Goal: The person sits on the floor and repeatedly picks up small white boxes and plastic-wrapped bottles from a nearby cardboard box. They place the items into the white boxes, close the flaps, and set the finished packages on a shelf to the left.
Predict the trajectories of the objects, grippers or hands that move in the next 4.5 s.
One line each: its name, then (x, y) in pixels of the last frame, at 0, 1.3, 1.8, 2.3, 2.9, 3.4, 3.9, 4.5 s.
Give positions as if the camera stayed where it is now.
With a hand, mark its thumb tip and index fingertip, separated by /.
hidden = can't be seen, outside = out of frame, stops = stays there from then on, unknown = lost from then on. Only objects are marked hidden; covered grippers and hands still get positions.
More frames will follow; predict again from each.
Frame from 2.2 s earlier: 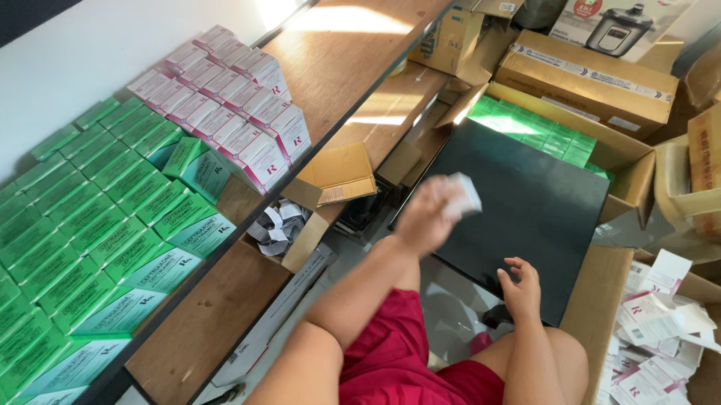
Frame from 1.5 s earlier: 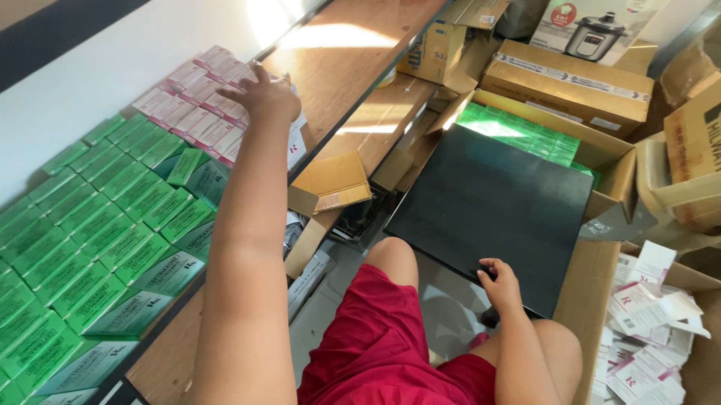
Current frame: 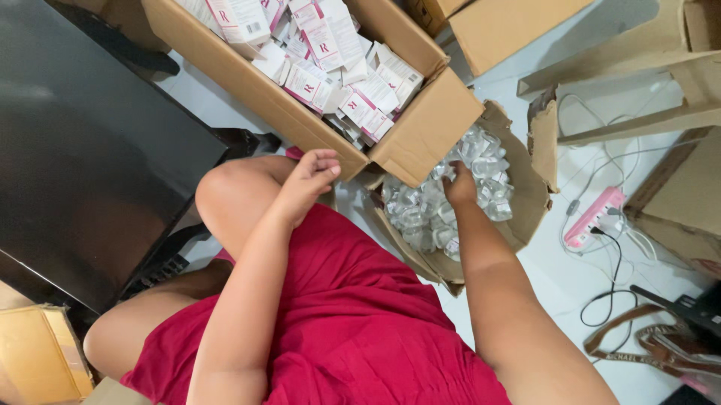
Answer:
small clear plastic bottle: (448, 172) (339, 170) (335, 155) (120, 213) (106, 248) stops
white and pink medicine box: hidden (383, 83) (388, 96) (300, 24) (191, 187) (160, 186) (126, 200) (156, 227)
left hand: (336, 171)/(335, 155) (362, 184)/(343, 154) (359, 167)/(339, 141) (147, 202)/(104, 200) (128, 237)/(84, 241) (182, 252)/(74, 252) (163, 210)/(107, 209) (185, 229)/(124, 219)
right hand: (441, 179)/(449, 164) (376, 93)/(397, 71) (395, 93)/(409, 88) (326, 45)/(341, 23) (199, 174)/(187, 150) (174, 161)/(163, 153) (144, 182)/(138, 173) (139, 195)/(130, 183)

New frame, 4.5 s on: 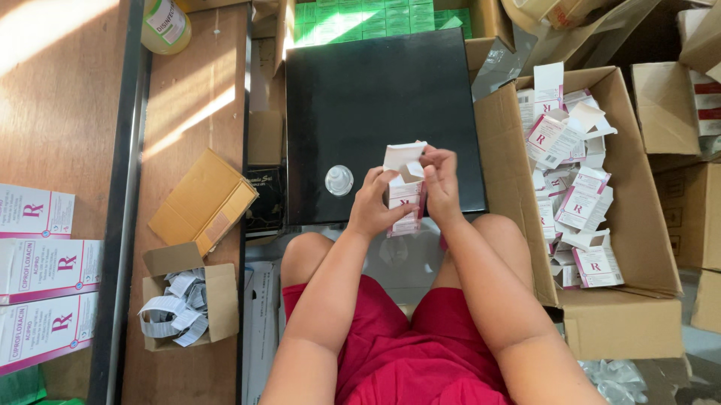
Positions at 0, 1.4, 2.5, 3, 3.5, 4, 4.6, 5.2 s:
white and pink medicine box: (404, 194) (403, 173) (401, 166) (401, 160) (377, 170) stops
left hand: (414, 209)/(395, 174) (373, 167)/(392, 176) (405, 188)/(378, 151) (405, 185)/(357, 143) (228, 272)/(211, 266) (160, 310)/(137, 322) (139, 309)/(131, 316) (285, 258)/(277, 255)
right hand: (429, 170)/(424, 159) (416, 170)/(408, 152) (427, 160)/(438, 142) (434, 157)/(437, 140) (404, 190)/(424, 166) (347, 250)/(341, 247) (363, 234)/(356, 227) (338, 296)/(334, 244)

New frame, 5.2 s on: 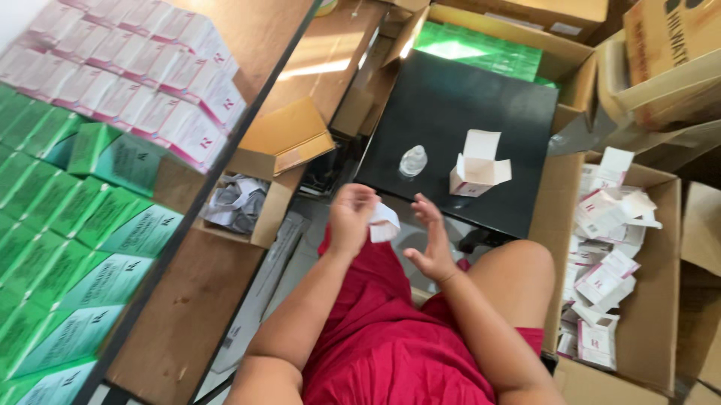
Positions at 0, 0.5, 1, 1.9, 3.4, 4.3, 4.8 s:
small clear plastic bottle: (412, 162) (406, 169) (414, 157) (458, 211) (492, 184) (476, 189) (485, 197)
white and pink medicine box: (475, 173) (475, 173) (475, 173) (475, 173) (490, 178) (481, 183) (486, 186)
folded paper leaflet: (383, 222) (433, 215) (451, 212) (457, 181) hidden hidden hidden
left hand: (375, 200)/(370, 195) (418, 183)/(395, 154) (419, 164)/(417, 147) (449, 215)/(458, 188) (480, 200)/(475, 155) (472, 206)/(477, 171) (472, 208)/(479, 174)
right hand: (405, 245)/(425, 204) (435, 210)/(439, 215) (453, 218)/(451, 193) (485, 206)/(465, 195) (483, 193)/(506, 169) (466, 198)/(492, 173) (477, 203)/(489, 179)

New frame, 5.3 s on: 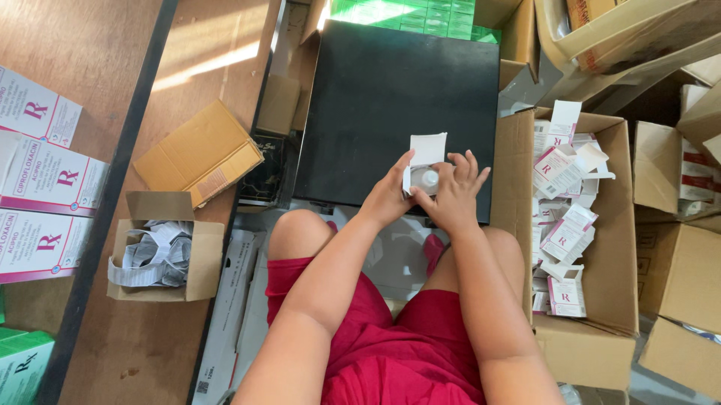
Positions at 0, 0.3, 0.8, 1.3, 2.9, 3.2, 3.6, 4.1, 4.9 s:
white and pink medicine box: (424, 175) (425, 176) (427, 176) (420, 175) (168, 299) (105, 250) (15, 177) hidden hidden
left hand: (421, 195)/(410, 151) (419, 195)/(403, 152) (415, 196)/(418, 168) (409, 192)/(407, 156) (221, 251)/(156, 227) unknown
right hand: (413, 190)/(434, 166) (416, 192)/(441, 164) (453, 173)/(456, 162) (428, 190)/(422, 171) (425, 195)/(429, 180) (413, 205)/(412, 192) (420, 213)/(422, 199) (536, 335)/(541, 328) outside

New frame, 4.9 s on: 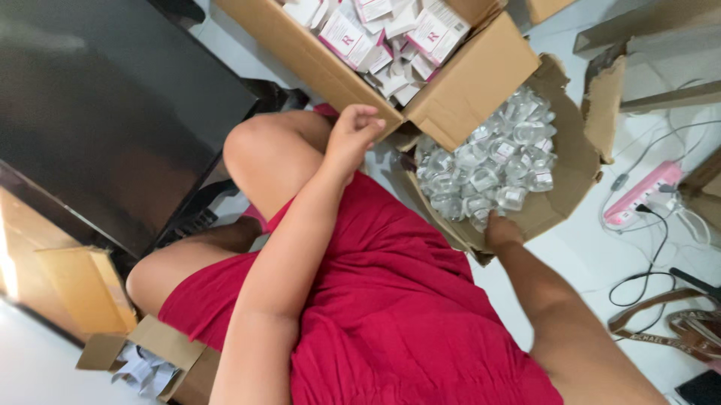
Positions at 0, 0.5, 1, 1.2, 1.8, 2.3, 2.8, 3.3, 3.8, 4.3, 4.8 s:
small clear plastic bottle: hidden (403, 150) (368, 130) (383, 135) (205, 161) (150, 193) hidden hidden hidden hidden hidden
white and pink medicine box: (359, 30) (359, 30) (392, 28) (394, 17) (433, 24) (199, 105) (161, 192) (162, 189) (133, 215) (139, 208) (148, 202)
left hand: (382, 126)/(376, 112) (420, 174)/(401, 126) (396, 144)/(366, 121) (410, 148)/(383, 124) (235, 153)/(187, 154) (176, 183)/(125, 202) (183, 199)/(155, 180) (163, 201)/(149, 184) (115, 239)/(112, 207) (119, 232)/(128, 195) (151, 214)/(132, 196)
right hand: (487, 227)/(490, 209) (428, 134)/(419, 119) (390, 44)/(392, 49) (414, 31)/(397, 42) (444, 51)/(439, 48) (235, 109)/(237, 99) (217, 187)/(190, 168) (212, 214)/(199, 206) (215, 146)/(213, 136) (188, 209)/(183, 178) (184, 185)/(186, 176)

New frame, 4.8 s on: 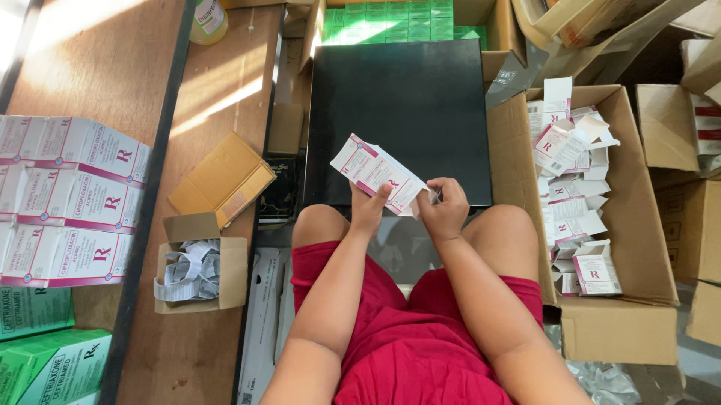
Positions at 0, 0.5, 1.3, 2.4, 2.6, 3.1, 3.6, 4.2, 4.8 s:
white and pink medicine box: (377, 174) (368, 175) (371, 166) (383, 165) (383, 166) (380, 166) (393, 172) (401, 172) (404, 157)
left hand: (385, 183)/(370, 163) (358, 173)/(362, 161) (363, 167)/(365, 166) (393, 174)/(370, 157) (396, 175)/(373, 155) (389, 173)/(380, 162) (410, 189)/(368, 165) (409, 191)/(400, 181) (361, 167)/(324, 152)
right hand: (419, 186)/(428, 183) (411, 205)/(408, 202) (395, 212)/(397, 206) (427, 187)/(425, 177) (421, 191)/(426, 174) (418, 193)/(424, 180) (413, 205)/(424, 172) (415, 191)/(425, 174) (432, 190)/(436, 180)

